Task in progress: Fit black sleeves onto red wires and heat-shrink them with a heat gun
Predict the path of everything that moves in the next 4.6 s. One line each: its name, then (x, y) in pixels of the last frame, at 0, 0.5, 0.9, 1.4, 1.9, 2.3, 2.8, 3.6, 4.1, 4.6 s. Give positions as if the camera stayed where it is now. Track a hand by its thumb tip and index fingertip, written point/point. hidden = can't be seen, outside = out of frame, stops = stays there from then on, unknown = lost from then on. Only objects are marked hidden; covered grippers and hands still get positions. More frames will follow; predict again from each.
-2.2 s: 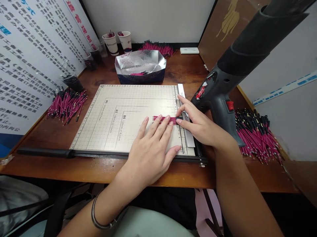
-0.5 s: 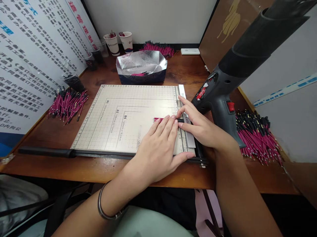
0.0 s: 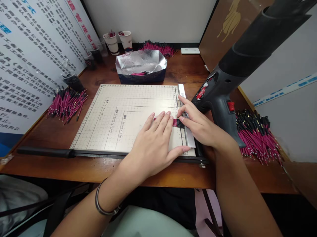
bunch of red wires with black sleeves: (171, 122) (169, 122) (168, 123) (167, 123) (167, 123) (152, 125) (149, 125) stops
left hand: (190, 147)/(172, 117) (201, 157)/(178, 118) (206, 165)/(179, 120) unknown
right hand: (179, 117)/(178, 119) (181, 116)/(177, 117) (181, 114)/(178, 116) (181, 112)/(179, 114) (181, 110)/(176, 113) (179, 112)/(177, 115) (167, 128)/(161, 127) (159, 144)/(152, 146) (159, 145)/(150, 147) (158, 145)/(156, 149)

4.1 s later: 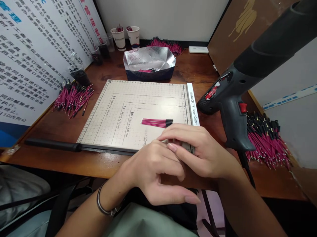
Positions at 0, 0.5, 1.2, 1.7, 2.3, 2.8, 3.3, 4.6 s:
left hand: (203, 201)/(171, 187) (202, 204)/(171, 187) (257, 149)/(239, 187) (213, 121)/(221, 146) (200, 117)/(220, 139) (202, 114)/(218, 135) (213, 127)/(224, 157) (209, 125)/(215, 152)
right hand: (169, 144)/(159, 146) (167, 143)/(165, 148) (238, 101)/(229, 127) (281, 100)/(265, 134) (314, 101)/(268, 136) (313, 103)/(268, 136) (315, 102)/(271, 138) (307, 102)/(264, 138)

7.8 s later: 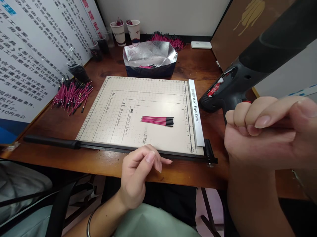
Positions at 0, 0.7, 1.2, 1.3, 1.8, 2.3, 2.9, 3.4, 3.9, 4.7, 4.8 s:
left hand: (155, 148)/(161, 172) (145, 126)/(150, 144) (159, 135)/(161, 124) (159, 132)/(163, 124) (163, 125)/(162, 127) (164, 125)/(160, 129) (165, 128)/(161, 131) (164, 130)/(161, 132) (162, 130)/(161, 132) stops
right hand: (280, 106)/(262, 130) (273, 105)/(257, 130) (181, 145)/(181, 130) (178, 149)/(179, 129) (171, 156)/(175, 132) (168, 156)/(176, 130) (167, 157)/(175, 132) stops

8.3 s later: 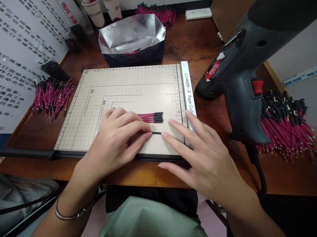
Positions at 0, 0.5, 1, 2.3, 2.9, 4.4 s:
red wire with black sleeve: (152, 132) (152, 132) (143, 132) stops
left hand: (148, 131)/(149, 134) (148, 132)/(149, 134) (152, 112)/(147, 119) (148, 115)/(147, 123) (149, 119)/(146, 125) (150, 122)/(149, 128)
right hand: (161, 161)/(163, 136) (174, 138)/(173, 116) (178, 137)/(172, 121) (171, 137)/(166, 127) (170, 141)/(165, 128) (171, 140)/(166, 130)

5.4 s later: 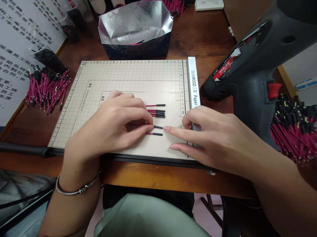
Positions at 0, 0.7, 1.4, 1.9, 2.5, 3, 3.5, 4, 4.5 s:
red wire with black sleeve: (154, 126) (154, 127) (154, 127) (142, 126) stops
right hand: (173, 145)/(167, 132) (172, 146)/(166, 131) (174, 143)/(168, 129) (188, 132)/(175, 131) (182, 127)/(172, 123) (179, 134)/(170, 124) (176, 138)/(170, 125) stops

